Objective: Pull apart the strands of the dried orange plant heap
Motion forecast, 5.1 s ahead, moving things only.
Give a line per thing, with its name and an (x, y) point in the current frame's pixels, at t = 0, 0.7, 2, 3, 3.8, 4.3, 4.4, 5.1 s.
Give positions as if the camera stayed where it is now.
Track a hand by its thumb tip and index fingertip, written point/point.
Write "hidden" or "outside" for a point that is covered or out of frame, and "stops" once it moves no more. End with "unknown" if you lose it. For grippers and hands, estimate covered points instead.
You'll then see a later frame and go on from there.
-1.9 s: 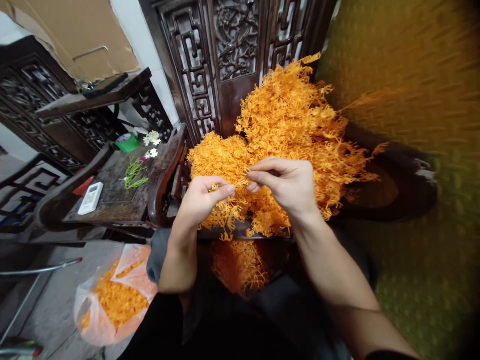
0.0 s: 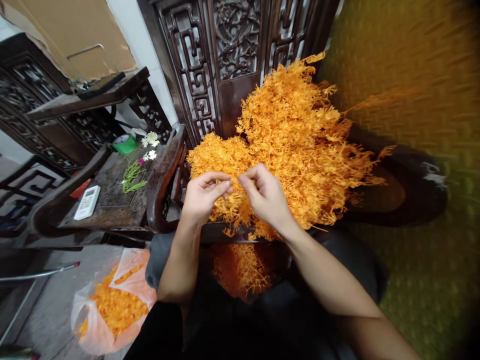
dried orange plant sprig: (231, 195) (235, 200) (217, 187) (211, 181) (234, 183) (250, 184) (243, 189) (230, 189)
left hand: (231, 181)/(226, 178) (236, 200)/(225, 168) (211, 169)/(205, 159) (190, 169)/(180, 158) (223, 193)/(211, 188) (202, 230)/(212, 220) (207, 203)/(211, 202) (216, 187)/(224, 166)
right hand: (243, 173)/(248, 178) (234, 192)/(232, 187) (239, 198)/(238, 206) (254, 190)/(237, 177) (245, 172)/(256, 184) (265, 169)/(271, 179) (262, 177)/(264, 182) (245, 169)/(247, 183)

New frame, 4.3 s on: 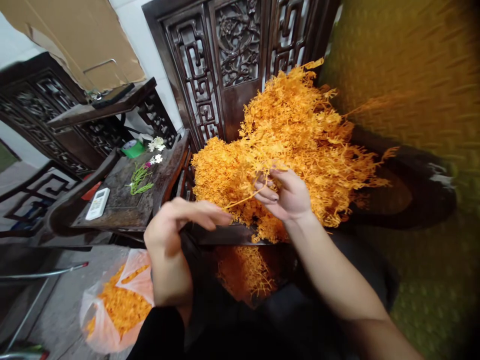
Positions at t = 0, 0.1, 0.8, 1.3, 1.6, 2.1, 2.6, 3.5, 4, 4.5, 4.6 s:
dried orange plant sprig: (251, 185) (245, 190) (233, 190) (229, 194) (231, 210) (227, 197) (230, 204) (224, 204) (234, 205) stops
left hand: (205, 228)/(215, 219) (210, 203)/(214, 202) (219, 188)/(227, 169) (214, 191)/(226, 164) (225, 187)/(211, 166) (223, 185)/(200, 166) (229, 195)/(231, 175) (216, 179)/(221, 188) (229, 189)/(226, 204) (228, 193)/(224, 209) (230, 193)/(225, 210)
right hand: (265, 171)/(272, 180) (262, 178)/(265, 184) (246, 171)/(249, 185) (240, 181)/(232, 192) (225, 204)/(247, 216) (255, 172)/(256, 183) (244, 178)/(242, 178) (263, 174)/(247, 164) (279, 167)/(277, 170) (250, 187)/(236, 165) (240, 195)/(234, 178)

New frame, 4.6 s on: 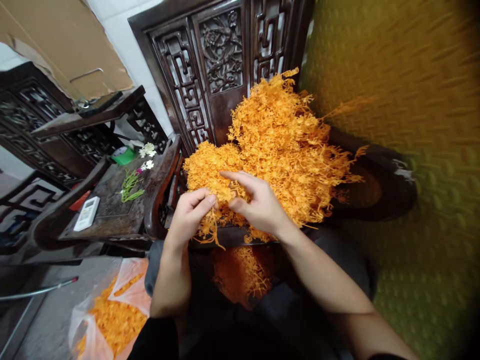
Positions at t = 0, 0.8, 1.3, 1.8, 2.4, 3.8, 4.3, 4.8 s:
dried orange plant sprig: (217, 208) (213, 221) (221, 199) (227, 198) (230, 201) (239, 204) (235, 204) (243, 205)
left hand: (217, 195)/(213, 212) (224, 212)/(212, 227) (212, 190)/(218, 192) (205, 187)/(211, 181) (177, 191)/(142, 160) (179, 173)/(185, 177) (232, 203)/(236, 181) (234, 202)/(234, 195)
right hand: (224, 196)/(220, 181) (234, 189)/(229, 194) (241, 174)/(233, 166) (239, 171)/(239, 178) (234, 179)/(230, 180) (263, 166)/(257, 168) (229, 184)/(234, 190) (241, 170)/(246, 176)

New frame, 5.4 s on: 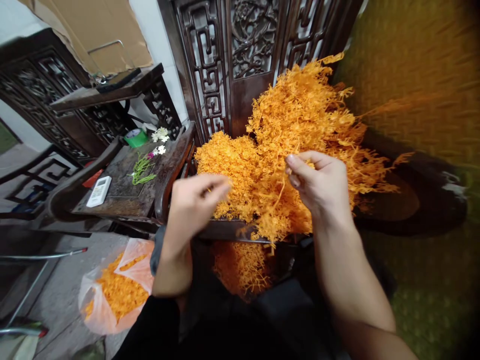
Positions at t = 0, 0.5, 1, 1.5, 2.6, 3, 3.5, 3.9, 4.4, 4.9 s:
dried orange plant sprig: (275, 205) (272, 215) (207, 199) (175, 172) (246, 209) (242, 194) (241, 197) (242, 201) (243, 205) (238, 204)
left hand: (227, 183)/(231, 184) (218, 147)/(215, 141) (198, 175)/(201, 187) (167, 151)/(171, 162) (248, 199)/(241, 189) (245, 179)/(232, 180) (244, 176)/(247, 186) (241, 177)/(227, 175) (242, 177)/(238, 173) (225, 160)/(221, 159)
right hand: (282, 156)/(288, 167) (275, 174)/(280, 181) (225, 124)/(227, 118) (212, 157)/(210, 138) (250, 177)/(251, 176) (245, 178)/(245, 163) (236, 192)/(233, 171) (245, 185)/(233, 176) (253, 189)/(240, 191) (266, 200)/(255, 198)

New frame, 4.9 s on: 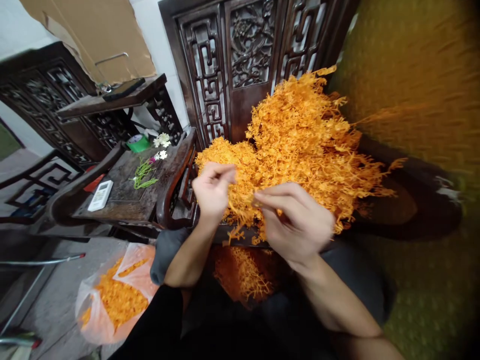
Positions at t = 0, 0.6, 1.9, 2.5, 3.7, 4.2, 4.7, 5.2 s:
dried orange plant sprig: (240, 208) (238, 181) (172, 205) (221, 232) (236, 208) (240, 195) (255, 213) (260, 224)
left hand: (226, 165)/(223, 164) (223, 177)/(213, 149) (149, 166)/(167, 187) (168, 242)/(184, 231) (250, 186)/(237, 192) (231, 172)/(224, 175) (265, 197)/(255, 197) (273, 195)/(260, 209)
right hand: (267, 204)/(257, 202) (279, 186)/(280, 177) (286, 169)/(278, 172) (238, 187)/(233, 206) (246, 187)/(254, 202) (297, 168)/(288, 173) (250, 184)/(254, 170) (277, 170)/(272, 178)

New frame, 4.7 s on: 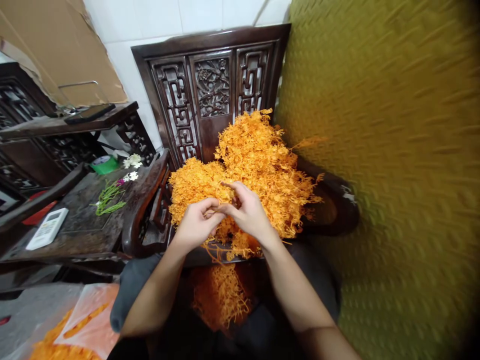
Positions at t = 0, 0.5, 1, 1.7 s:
dried orange plant sprig: (223, 228) (228, 237) (211, 225) (207, 224)
left hand: (230, 212)/(223, 213) (235, 210)/(228, 223) (218, 217)/(216, 232) (217, 213)/(214, 228)
right hand: (218, 201)/(221, 188) (239, 188)/(236, 194) (255, 170)/(252, 182) (255, 172)/(224, 184)

